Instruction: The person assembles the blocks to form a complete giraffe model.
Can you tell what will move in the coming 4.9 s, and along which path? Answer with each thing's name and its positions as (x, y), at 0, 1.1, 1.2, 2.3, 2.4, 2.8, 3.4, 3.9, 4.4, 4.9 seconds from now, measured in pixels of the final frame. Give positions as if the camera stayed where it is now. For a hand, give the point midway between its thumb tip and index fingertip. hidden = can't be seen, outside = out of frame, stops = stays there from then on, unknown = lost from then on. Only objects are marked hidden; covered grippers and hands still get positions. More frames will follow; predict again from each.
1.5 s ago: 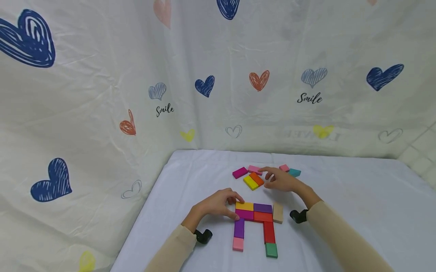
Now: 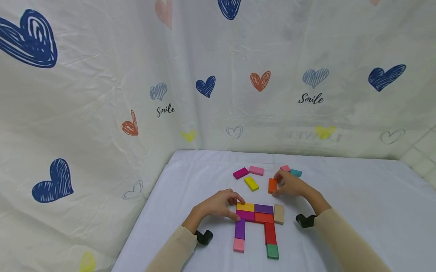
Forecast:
orange rectangular block: (272, 186) (281, 193) (282, 194) stops
right hand: (279, 188) (289, 192) (289, 193) (288, 196) (288, 196) (287, 197) (287, 196) (278, 179) (268, 173) (268, 174)

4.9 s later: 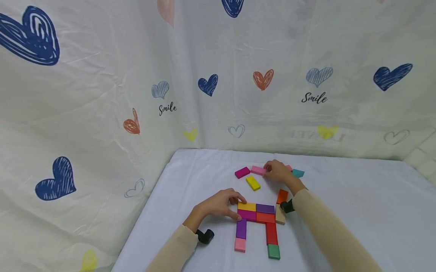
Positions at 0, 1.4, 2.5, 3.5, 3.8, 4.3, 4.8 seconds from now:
pink rectangular block: (258, 170) (270, 176) (286, 180) (288, 183) stops
right hand: (270, 174) (275, 177) (295, 180) (297, 184) stops

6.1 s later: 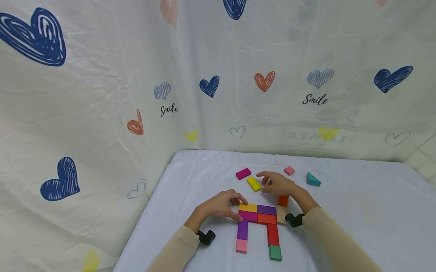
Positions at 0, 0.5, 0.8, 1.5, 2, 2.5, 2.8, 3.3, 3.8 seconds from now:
yellow rectangular block: (254, 184) (254, 184) (258, 184) (261, 182) (273, 173) (281, 171) (287, 170) (294, 172) (294, 174)
right hand: (265, 184) (261, 185) (264, 186) (267, 184) (280, 175) (289, 173) (295, 172) (302, 175) (304, 174)

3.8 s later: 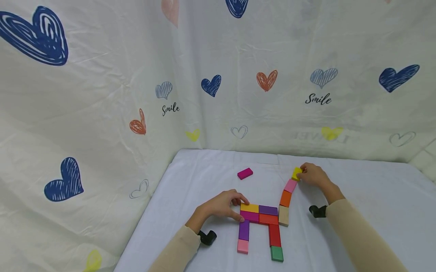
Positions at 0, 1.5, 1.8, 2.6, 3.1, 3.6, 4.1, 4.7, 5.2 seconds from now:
small pink square block: (297, 171) (297, 171) (297, 171) (308, 169) (306, 169) stops
right hand: (307, 174) (307, 178) (308, 178) (317, 169) (316, 171) (316, 170) (315, 170) (315, 172) (323, 167)

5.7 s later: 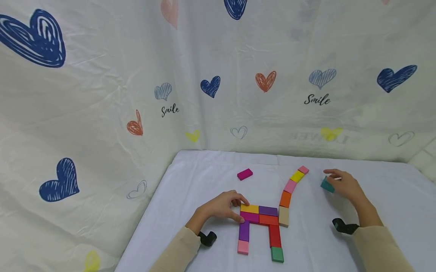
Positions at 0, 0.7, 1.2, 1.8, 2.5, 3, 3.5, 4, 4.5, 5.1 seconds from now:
teal triangular block: (327, 185) (322, 184) (318, 182) (314, 177) stops
right hand: (333, 175) (336, 182) (331, 182) (327, 177) (324, 175) (324, 175) (323, 175) (323, 171) (302, 182) (280, 208)

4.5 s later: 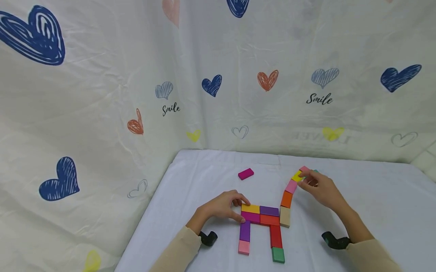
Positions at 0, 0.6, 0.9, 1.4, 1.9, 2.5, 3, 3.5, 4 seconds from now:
magenta rectangular block: (246, 174) (246, 174) (246, 174) (246, 174) (246, 174) (246, 174) (247, 173) (243, 177) (237, 186)
left hand: (253, 214) (253, 214) (254, 214) (254, 213) (247, 193) (245, 176) (248, 177) (243, 180) (238, 187)
right hand: (304, 182) (282, 208) (281, 214) (280, 216) unknown

